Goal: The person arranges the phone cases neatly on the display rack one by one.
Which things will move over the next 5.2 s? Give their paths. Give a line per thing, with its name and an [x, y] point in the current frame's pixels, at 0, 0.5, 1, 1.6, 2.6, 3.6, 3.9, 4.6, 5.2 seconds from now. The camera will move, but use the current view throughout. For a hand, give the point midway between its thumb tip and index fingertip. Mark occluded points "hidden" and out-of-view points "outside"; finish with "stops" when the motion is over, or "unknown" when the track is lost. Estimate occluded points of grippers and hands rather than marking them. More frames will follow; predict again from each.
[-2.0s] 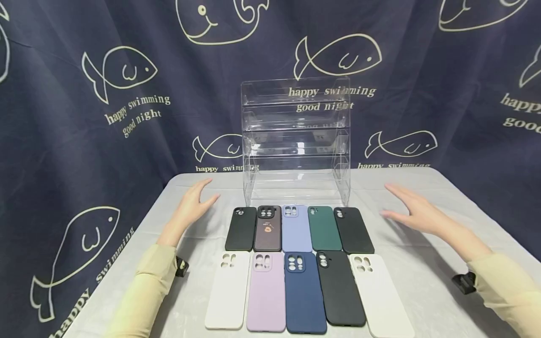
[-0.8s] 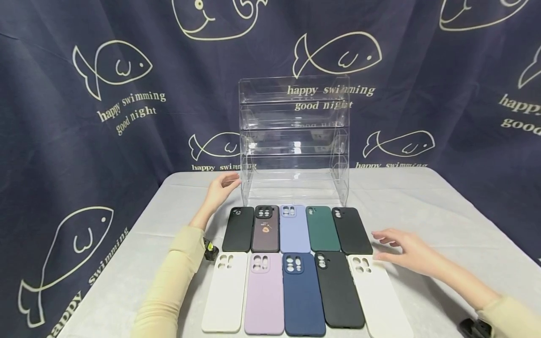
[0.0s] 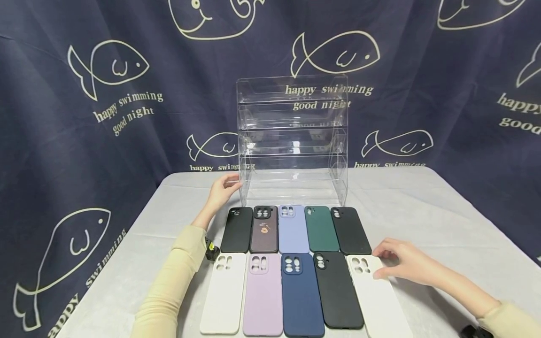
white phone case: [377, 296] [379, 297] [381, 297] [380, 281] [369, 235] [366, 195] [366, 195] [363, 168] [354, 138]
right hand: [381, 269] [385, 272] [392, 275] [386, 248] [387, 208] [386, 172] [387, 172] [385, 144] [376, 112]

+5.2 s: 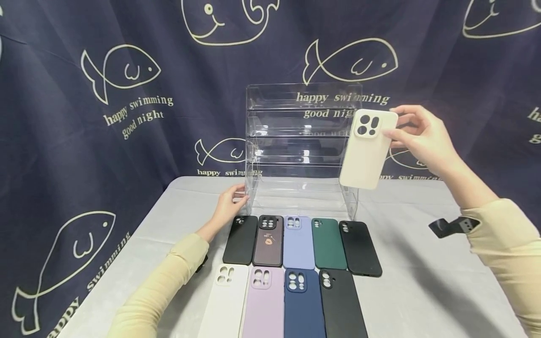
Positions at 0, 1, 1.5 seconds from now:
white phone case: [368, 149] [352, 96] [344, 75]
right hand: [393, 123] [378, 69] [370, 48]

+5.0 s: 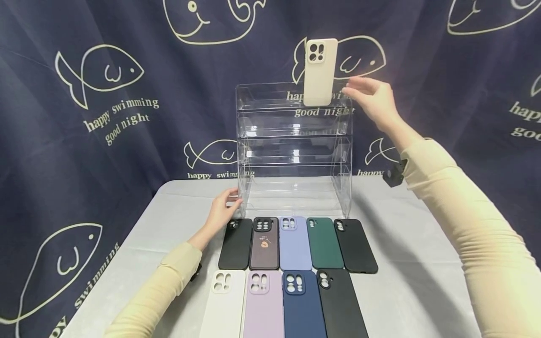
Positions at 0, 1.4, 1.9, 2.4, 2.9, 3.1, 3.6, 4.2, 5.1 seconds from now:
right hand: [353, 83] [359, 173] [351, 213] [343, 246] [344, 272] [346, 277] [350, 279] [355, 287] [361, 277]

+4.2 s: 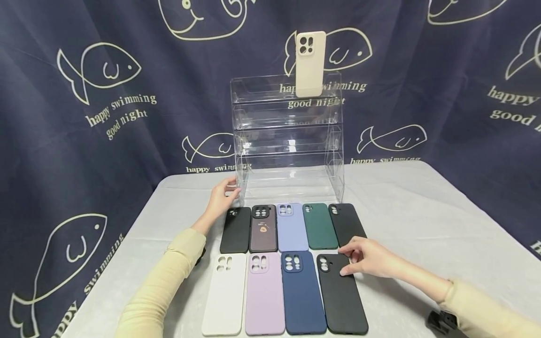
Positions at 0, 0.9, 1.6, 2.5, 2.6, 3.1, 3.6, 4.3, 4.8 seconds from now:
black phone case: [341, 293] [344, 283] [340, 252] [327, 212] [326, 205] [320, 177] [313, 147] [303, 107] [288, 85]
right hand: [346, 264] [351, 254] [351, 224] [344, 185] [343, 180] [339, 153] [332, 122] [322, 81] [305, 58]

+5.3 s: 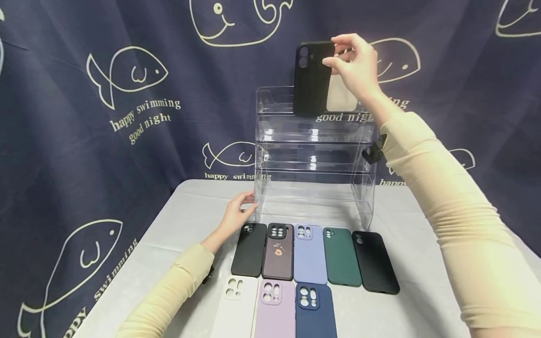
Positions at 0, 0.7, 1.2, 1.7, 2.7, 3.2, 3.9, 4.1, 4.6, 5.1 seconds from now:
right hand: [333, 49] [330, 41] [330, 51] [330, 64] [352, 78] [363, 94] [369, 134] [368, 147] [369, 178] [365, 217]

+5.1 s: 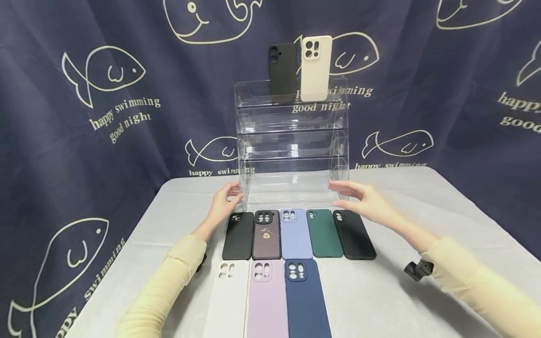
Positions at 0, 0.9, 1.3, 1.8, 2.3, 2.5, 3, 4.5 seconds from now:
navy blue phone case: [307, 301] [307, 301] [307, 301] [308, 305] [309, 305] [309, 305] [311, 303] [317, 230]
right hand: [337, 194] [314, 244] [313, 258] [314, 267] [317, 273] [319, 275] [325, 277] [332, 203]

